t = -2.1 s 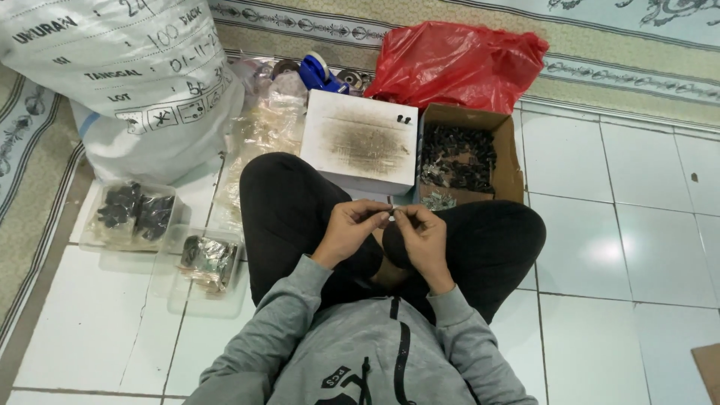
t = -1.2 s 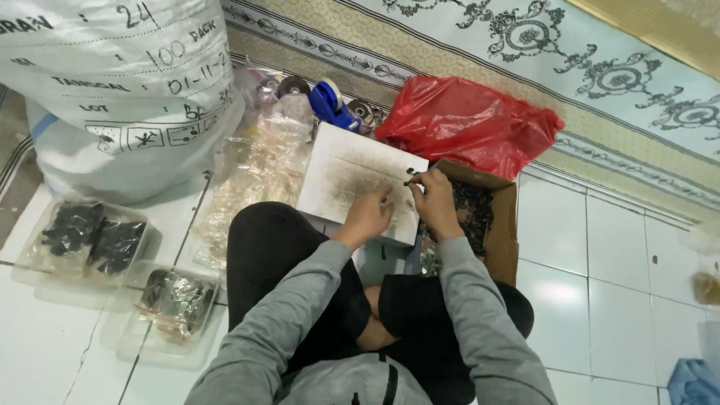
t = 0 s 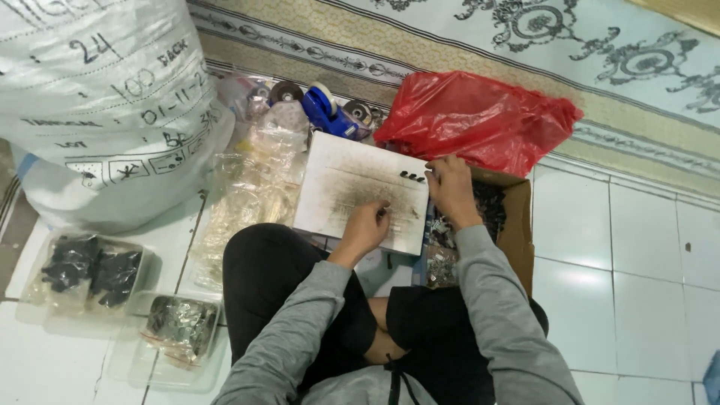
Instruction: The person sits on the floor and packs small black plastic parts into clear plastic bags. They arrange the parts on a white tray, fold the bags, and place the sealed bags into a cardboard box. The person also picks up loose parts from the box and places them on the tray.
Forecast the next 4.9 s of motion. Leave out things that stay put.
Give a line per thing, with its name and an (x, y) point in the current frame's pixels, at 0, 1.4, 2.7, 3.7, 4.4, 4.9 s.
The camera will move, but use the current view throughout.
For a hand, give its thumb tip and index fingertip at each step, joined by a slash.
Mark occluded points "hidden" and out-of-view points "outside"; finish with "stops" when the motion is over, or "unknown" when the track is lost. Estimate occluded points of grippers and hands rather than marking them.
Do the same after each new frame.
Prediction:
small black plastic part: hidden hidden (450, 235) (431, 301) (418, 279) (405, 187)
left hand: (386, 214)/(388, 204) (471, 212)/(478, 207) (461, 245)/(456, 232) (433, 322)/(435, 308) (416, 293)/(417, 280) (386, 238)/(383, 216)
right hand: (426, 176)/(428, 169) (490, 217)/(480, 221) (473, 242)/(468, 240) (444, 316)/(439, 314) (424, 299)/(425, 290) (406, 193)/(407, 186)

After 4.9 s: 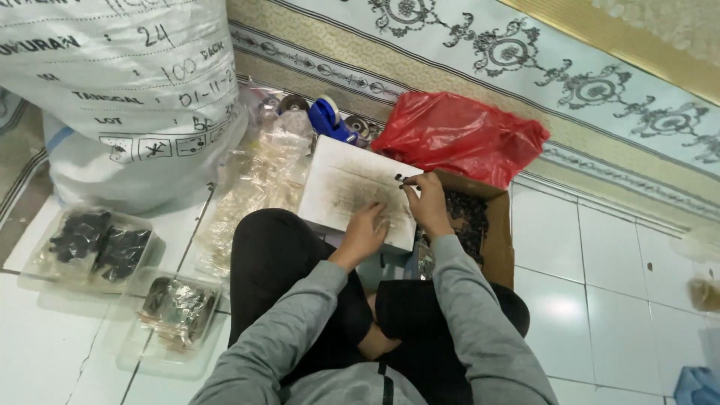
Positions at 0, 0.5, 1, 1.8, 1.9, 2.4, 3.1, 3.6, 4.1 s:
left hand: (388, 220)/(385, 203) (381, 216)/(380, 206) (382, 216)/(381, 207) (460, 232)/(461, 227) (468, 229)/(470, 224) (457, 212)/(459, 208) (470, 215)/(467, 214) (459, 215)/(458, 215) (443, 218)/(443, 214)
right hand: (404, 187)/(405, 181) (392, 174)/(392, 170) (391, 174)/(392, 167) (473, 251)/(476, 250) (477, 249)/(474, 249) (476, 226)/(472, 225) (478, 217)/(473, 217) (473, 223)/(468, 229) (472, 216)/(468, 217)

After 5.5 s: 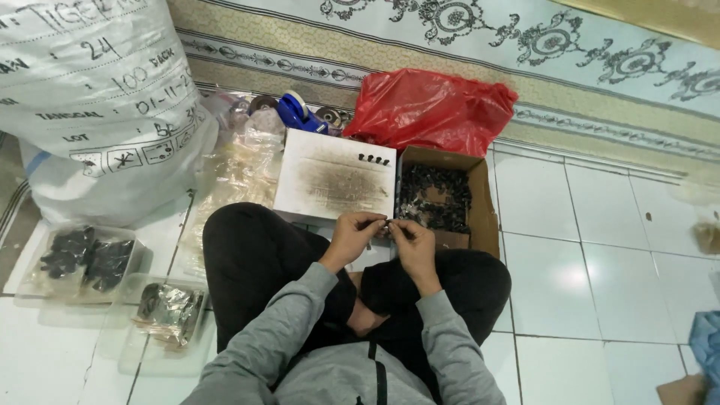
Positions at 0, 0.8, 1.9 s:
small black plastic part: (387, 223) (352, 186) (364, 152)
left hand: (383, 221)/(387, 216) (351, 189)/(350, 182) (353, 195)/(356, 191)
right hand: (391, 223)/(388, 223) (357, 187)/(357, 184) (356, 155)/(357, 148)

